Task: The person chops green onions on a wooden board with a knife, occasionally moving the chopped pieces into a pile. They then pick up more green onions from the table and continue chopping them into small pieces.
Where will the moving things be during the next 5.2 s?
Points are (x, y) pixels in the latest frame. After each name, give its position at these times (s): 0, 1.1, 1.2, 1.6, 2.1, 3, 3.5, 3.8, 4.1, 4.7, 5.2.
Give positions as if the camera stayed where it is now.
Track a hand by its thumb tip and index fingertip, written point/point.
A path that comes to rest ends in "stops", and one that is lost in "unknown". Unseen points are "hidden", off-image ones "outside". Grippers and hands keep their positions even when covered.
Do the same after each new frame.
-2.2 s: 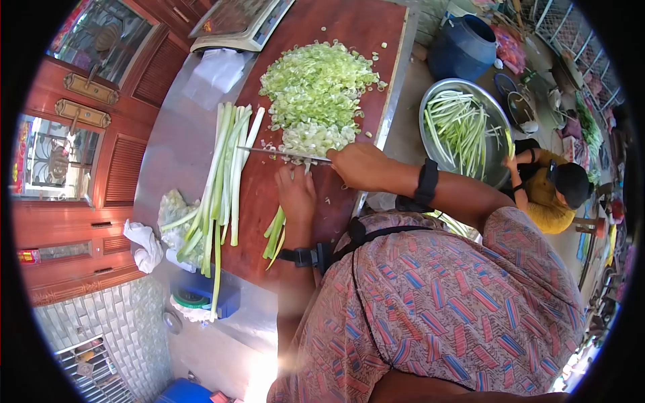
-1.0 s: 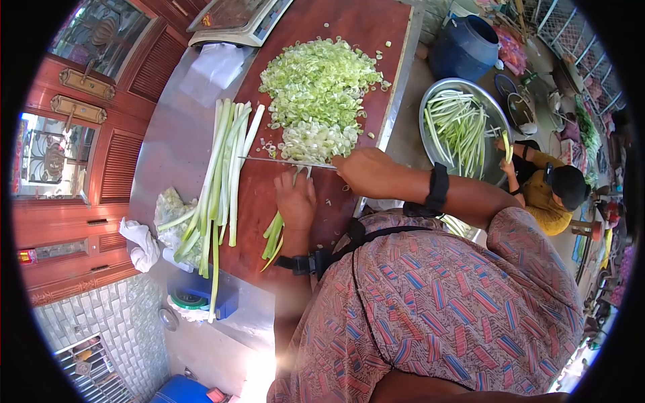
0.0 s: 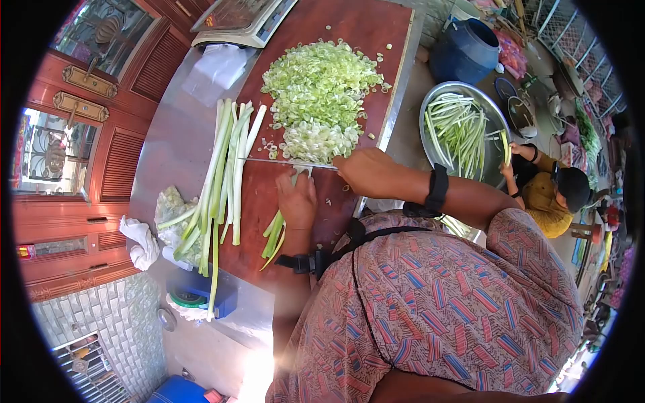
steel cleaver: (288, 163) (290, 162) (295, 165) (304, 169) (275, 159) (344, 183) (311, 141) (302, 88) (302, 54) (297, 139) (296, 90)
small bunch of short green onion stalks: (284, 212) (286, 211) (287, 212) (286, 212) (286, 211) (277, 227) stops
large pile of chopped green onion: (319, 93) (319, 93) (319, 93) (319, 93) (319, 93) (319, 93) (319, 83) (317, 74) (312, 81) (318, 76) (326, 64)
left hand: (311, 180)/(306, 173) (312, 182)/(306, 176) (312, 181)/(307, 177) (311, 180)/(307, 177) (312, 180)/(307, 177) (294, 194)/(291, 190) (298, 194)/(289, 190) stops
right hand: (343, 176)/(346, 169) (346, 177)/(345, 170) (358, 181)/(354, 174) (372, 181)/(368, 176) (328, 169)/(329, 166) (393, 181)/(380, 173) (360, 135)/(351, 130) (353, 98)/(343, 90) (340, 75)/(338, 72) (332, 145)/(337, 145) (326, 106)/(328, 106)

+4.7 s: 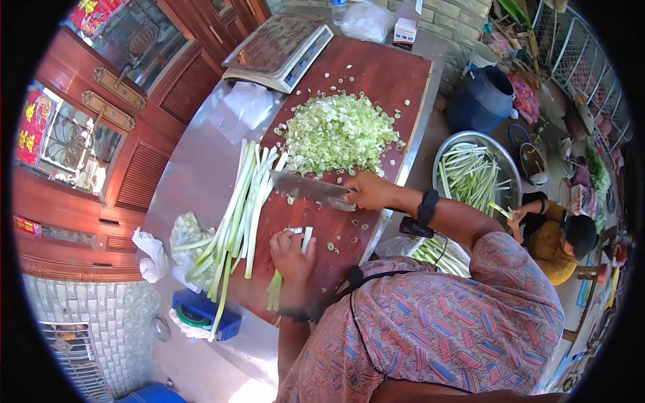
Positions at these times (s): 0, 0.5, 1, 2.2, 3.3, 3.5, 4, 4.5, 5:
steel cleaver: (313, 190) (317, 143) (314, 127) (344, 121) (302, 147) (309, 129) (290, 131) (307, 116) (337, 190)
small bunch of short green onion stalks: (286, 267) (285, 267) (285, 268) (289, 265) (288, 263) (288, 264) (288, 264) (287, 264) (305, 241)
large pile of chopped green onion: (338, 133) (346, 121) (340, 120) (340, 103) (345, 105) (350, 104) (345, 104) (350, 103) (343, 110)
right hand: (346, 200)/(350, 200) (343, 161)/(345, 160) (347, 145)/(350, 143) (379, 131)/(381, 129) (328, 159)/(325, 163) (334, 144)/(330, 147) (312, 143)/(309, 147) (330, 132)/(330, 133) (379, 207)/(377, 204)

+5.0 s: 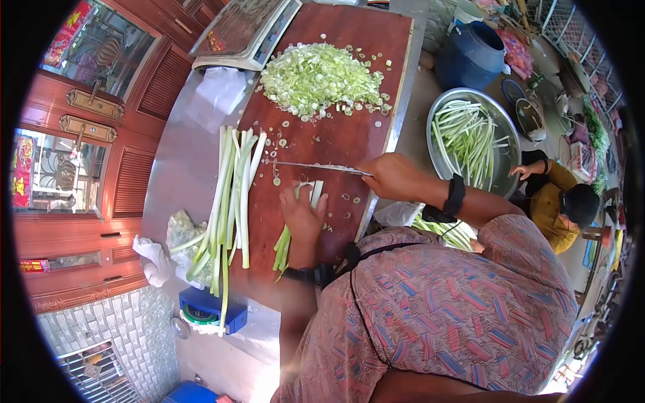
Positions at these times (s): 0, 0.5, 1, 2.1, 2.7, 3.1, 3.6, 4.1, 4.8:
steel cleaver: (321, 166) (310, 179) (311, 187) (301, 181) (287, 178) (300, 184) (301, 188) (300, 178) (290, 171)
right hand: (367, 180)/(366, 176) (361, 195)/(357, 186) (371, 202)/(364, 193) (365, 197)/(358, 184) (342, 191)/(339, 184) (365, 201)/(359, 190) (359, 200)/(357, 192) (358, 195)/(357, 188) (341, 188)/(339, 183)

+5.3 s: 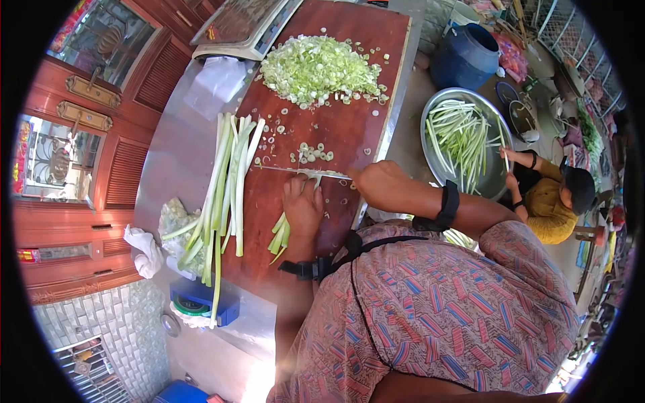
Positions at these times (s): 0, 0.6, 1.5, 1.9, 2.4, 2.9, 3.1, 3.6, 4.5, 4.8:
steel cleaver: (303, 171) (287, 150) (278, 159) (304, 170) (286, 171) (284, 168) (292, 159) (299, 177) (302, 176) (294, 177)
right hand: (363, 187)/(359, 180) (339, 173)/(335, 166) (330, 174)/(328, 168) (362, 186)/(364, 181) (342, 182)/(339, 176) (341, 186)/(337, 179) (345, 178)/(342, 171) (360, 189)/(357, 181) (364, 187)/(361, 181) (354, 186)/(350, 180)

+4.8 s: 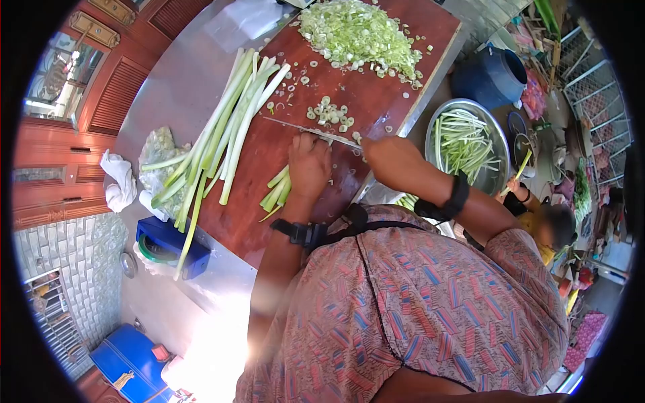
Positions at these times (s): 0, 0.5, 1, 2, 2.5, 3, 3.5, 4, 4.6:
steel cleaver: (312, 132) (313, 125) (304, 130) (318, 129) (298, 117) (320, 127) (303, 121) (316, 127) (290, 122)
right hand: (374, 159)/(371, 152) (369, 156)/(369, 152) (362, 159)/(361, 153) (382, 158)/(380, 151) (351, 141)/(353, 136) (371, 155)/(376, 150) (358, 149)/(358, 143) (375, 158)/(374, 151) (348, 148)/(348, 141)

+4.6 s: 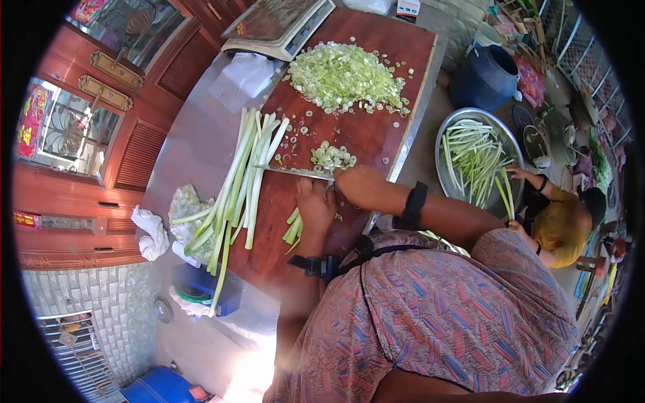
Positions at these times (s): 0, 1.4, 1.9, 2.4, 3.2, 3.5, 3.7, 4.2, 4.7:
steel cleaver: (294, 171) (311, 152) (314, 172) (311, 150) (295, 164) (309, 163) (313, 176) (295, 164) (311, 171)
right hand: (348, 186)/(348, 179) (354, 175)/(354, 171) (373, 189)/(369, 181) (355, 174)/(355, 170) (345, 184)/(343, 179) (362, 185)/(362, 179) (371, 194)/(369, 188) (349, 186)/(347, 181) (368, 193)/(367, 188)

